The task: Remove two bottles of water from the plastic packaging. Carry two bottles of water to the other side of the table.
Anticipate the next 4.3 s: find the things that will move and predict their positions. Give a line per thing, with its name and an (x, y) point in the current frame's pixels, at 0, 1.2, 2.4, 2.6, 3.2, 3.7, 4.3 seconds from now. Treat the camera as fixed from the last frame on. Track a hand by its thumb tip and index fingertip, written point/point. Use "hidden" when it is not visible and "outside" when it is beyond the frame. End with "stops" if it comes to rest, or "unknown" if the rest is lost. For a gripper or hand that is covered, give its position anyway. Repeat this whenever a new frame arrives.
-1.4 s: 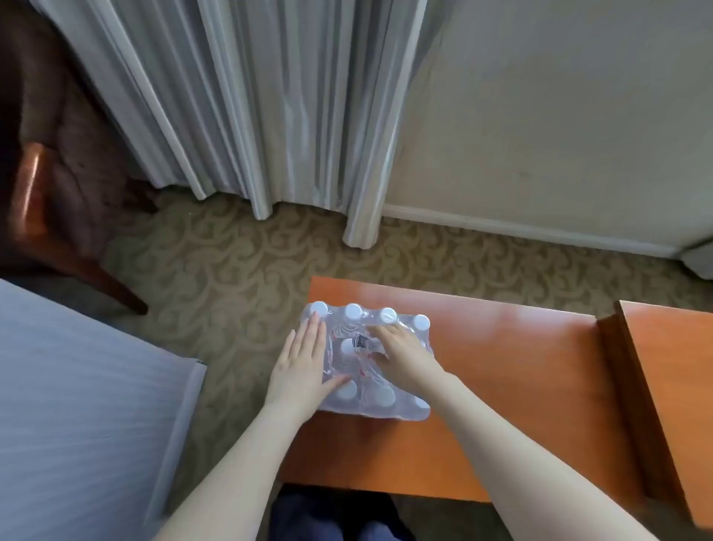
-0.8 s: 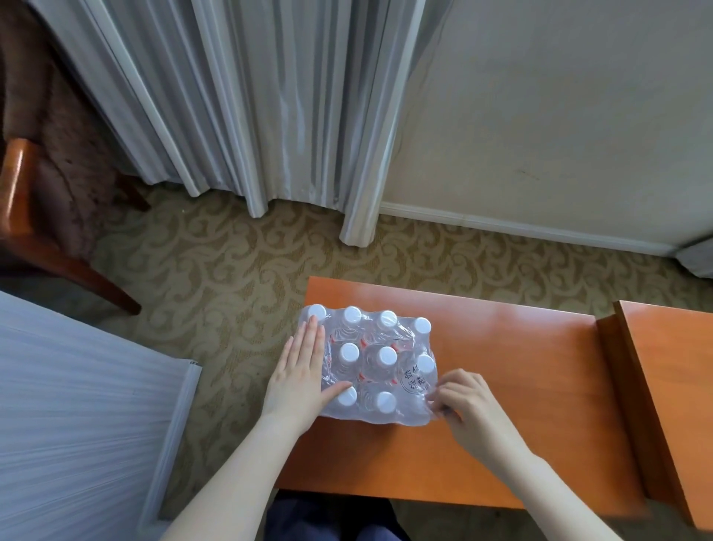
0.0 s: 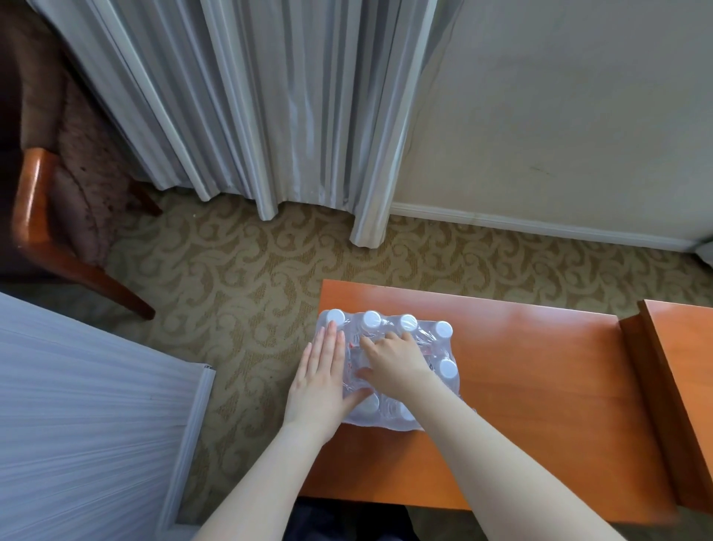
clear water bottle with white cap: (367, 359) (400, 351) (356, 319) (355, 321) (376, 301) (478, 264) outside
clear water bottle with white cap: (410, 370) (410, 370) (397, 370) (401, 370) (503, 331) (706, 335) hidden
left hand: (372, 387)/(337, 326) (435, 345)/(432, 276) (387, 284)/(380, 280) (387, 286)/(381, 283) (422, 239)/(407, 249) (572, 185)/(529, 204) outside
right hand: (360, 366)/(369, 344) (393, 316)/(421, 308) (393, 371)/(407, 360) (398, 369)/(416, 367) (506, 265)/(497, 255) outside/(683, 212) unknown

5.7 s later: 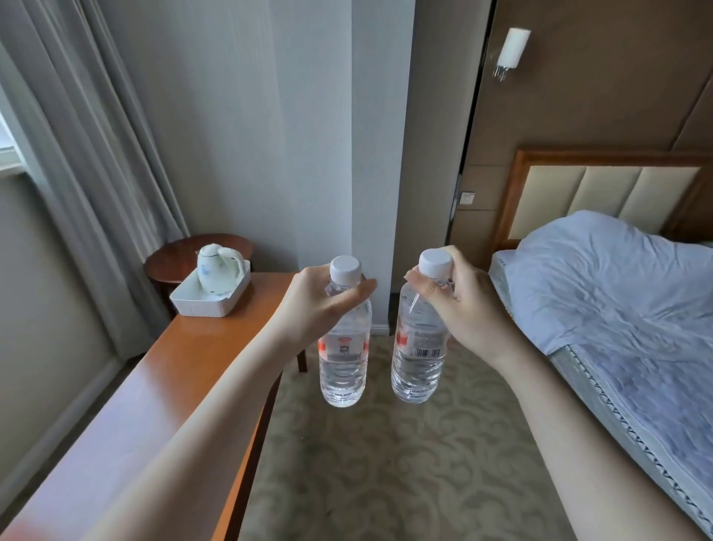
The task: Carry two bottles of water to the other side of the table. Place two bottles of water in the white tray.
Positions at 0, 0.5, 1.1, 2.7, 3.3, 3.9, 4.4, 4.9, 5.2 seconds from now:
clear water bottle with white cap: (344, 335) (356, 244) (310, 216) (265, 266) (265, 269) (254, 257) (244, 246) (196, 253) (191, 268)
clear water bottle with white cap: (423, 329) (403, 230) (338, 198) (266, 257) (270, 261) (269, 262) (247, 232) (201, 243) (196, 258)
left hand: (371, 279)/(363, 291) (370, 210)/(365, 221) (314, 194)/(311, 202) (272, 259)/(259, 265) (271, 261)/(253, 269) unknown
right hand: (410, 269)/(420, 269) (392, 198)/(398, 200) (327, 179)/(329, 182) (268, 260)/(259, 258) (274, 264)/(267, 263) (277, 263)/(270, 259) (238, 230)/(239, 227) (190, 239)/(190, 236) (185, 254)/(185, 252)

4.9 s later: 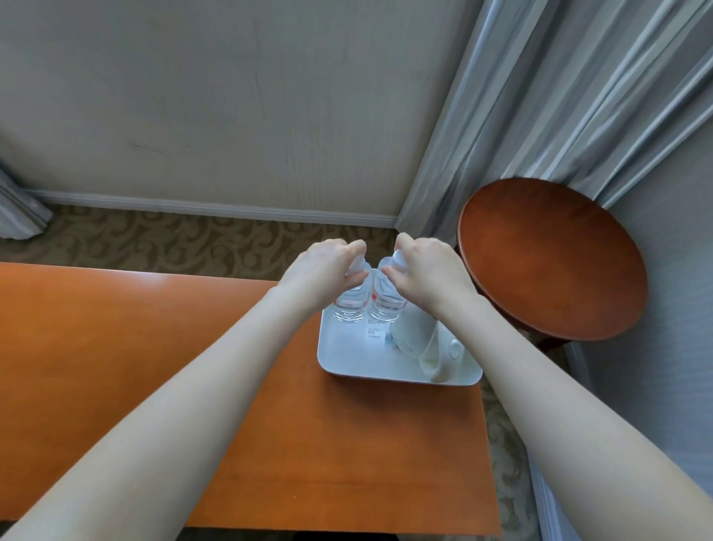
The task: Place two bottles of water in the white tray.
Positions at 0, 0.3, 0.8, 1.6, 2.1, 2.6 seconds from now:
clear water bottle with white cap: (389, 290) (386, 284) (384, 282) stops
left hand: (366, 268)/(356, 256) (365, 264)/(356, 255) (366, 267)/(355, 247) (366, 254)/(347, 249) (366, 246)/(346, 246) (368, 255)/(347, 248)

